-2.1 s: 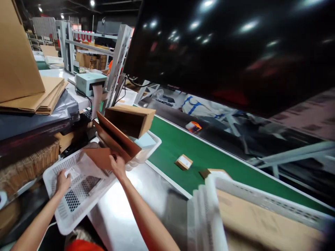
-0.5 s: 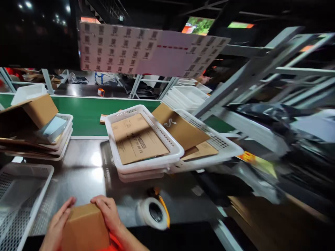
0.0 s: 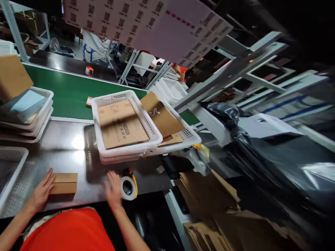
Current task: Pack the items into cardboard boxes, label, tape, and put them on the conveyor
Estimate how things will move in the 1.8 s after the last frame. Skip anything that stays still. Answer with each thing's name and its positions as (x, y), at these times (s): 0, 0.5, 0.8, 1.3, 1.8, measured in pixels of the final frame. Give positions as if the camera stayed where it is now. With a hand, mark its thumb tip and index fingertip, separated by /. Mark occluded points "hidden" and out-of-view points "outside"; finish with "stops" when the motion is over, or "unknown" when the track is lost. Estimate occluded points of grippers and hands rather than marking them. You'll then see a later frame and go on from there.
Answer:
small brown cardboard box: (64, 185) (66, 187) (59, 191) (53, 192) (57, 190)
yellow tape dispenser with tape roll: (128, 186) (105, 193) (59, 190) (59, 187) (58, 185)
left hand: (51, 186)/(56, 176) (54, 184)/(60, 175) (55, 186)/(61, 176) (51, 178)/(59, 182) (48, 178)/(51, 182)
right hand: (106, 182)/(107, 175) (110, 187)/(112, 179) (81, 187)/(67, 184) (83, 185)/(66, 182) (79, 192)/(68, 181)

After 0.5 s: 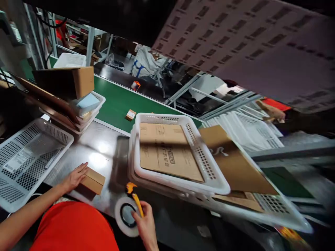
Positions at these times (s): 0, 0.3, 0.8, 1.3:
small brown cardboard box: (92, 183) (86, 183) stops
yellow tape dispenser with tape roll: (129, 211) (93, 183) (92, 180) (91, 178)
left hand: (84, 174)/(89, 169) (85, 176)/(91, 171) (85, 168)/(89, 175) (80, 166)/(82, 171)
right hand: (134, 209)/(137, 201) (106, 191)/(96, 180) (108, 190)/(96, 178) (104, 195)/(96, 178)

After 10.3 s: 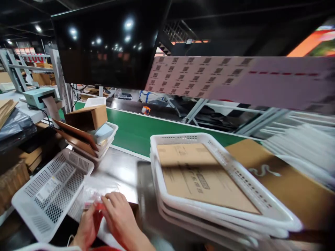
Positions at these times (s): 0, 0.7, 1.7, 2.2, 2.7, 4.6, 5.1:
small brown cardboard box: (131, 216) hidden (122, 210) (124, 214) (123, 211) (116, 234) (108, 229)
yellow tape dispenser with tape roll: hidden outside outside outside outside (125, 230) (129, 236)
item in clear plastic wrap: (98, 195) (118, 222) (117, 208) (113, 218) (115, 212) hidden hidden
left hand: (102, 201)/(100, 200) (112, 208)/(111, 205) (115, 206)/(111, 196) (112, 214)/(109, 195) (110, 210)/(108, 194) (108, 224)/(117, 214) (113, 214)/(119, 225)
right hand: (107, 207)/(104, 201) (118, 206)/(114, 200) (126, 220)/(122, 209) (118, 223)/(117, 219) (120, 216)/(118, 209) (140, 250)/(128, 229) outside/(129, 232)

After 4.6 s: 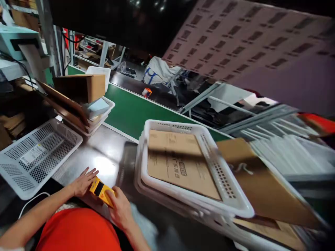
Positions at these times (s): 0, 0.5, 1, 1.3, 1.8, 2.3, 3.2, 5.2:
small brown cardboard box: (95, 194) (82, 190) (81, 190) (81, 190) (80, 189) (82, 191) (89, 187) (104, 178)
yellow tape dispenser with tape roll: (103, 192) (105, 196) (106, 199) (99, 189) (94, 186) (93, 186) (106, 199) hidden
left hand: (89, 186)/(98, 179) (95, 180)/(98, 188) (91, 180)/(92, 185) (86, 174)/(88, 178) (86, 175)/(87, 179) (84, 182)/(88, 178) (97, 176)/(95, 171) (41, 161)/(43, 157)
right hand: (113, 206)/(106, 192) (114, 206)/(106, 193) (114, 214)/(105, 194) (105, 201)/(100, 186) (99, 192)/(97, 183) (99, 192)/(96, 183) (113, 210)/(107, 197) unknown

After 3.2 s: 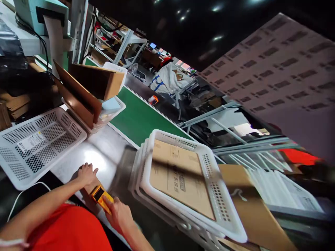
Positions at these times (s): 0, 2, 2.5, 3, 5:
small brown cardboard box: (90, 187) (106, 180) stops
yellow tape dispenser with tape roll: (104, 200) hidden hidden (156, 243) (156, 243)
white shipping label: (31, 142) (34, 144) (63, 162) (103, 187) (110, 194)
left hand: (95, 175)/(94, 168) (41, 149)/(44, 145) unknown

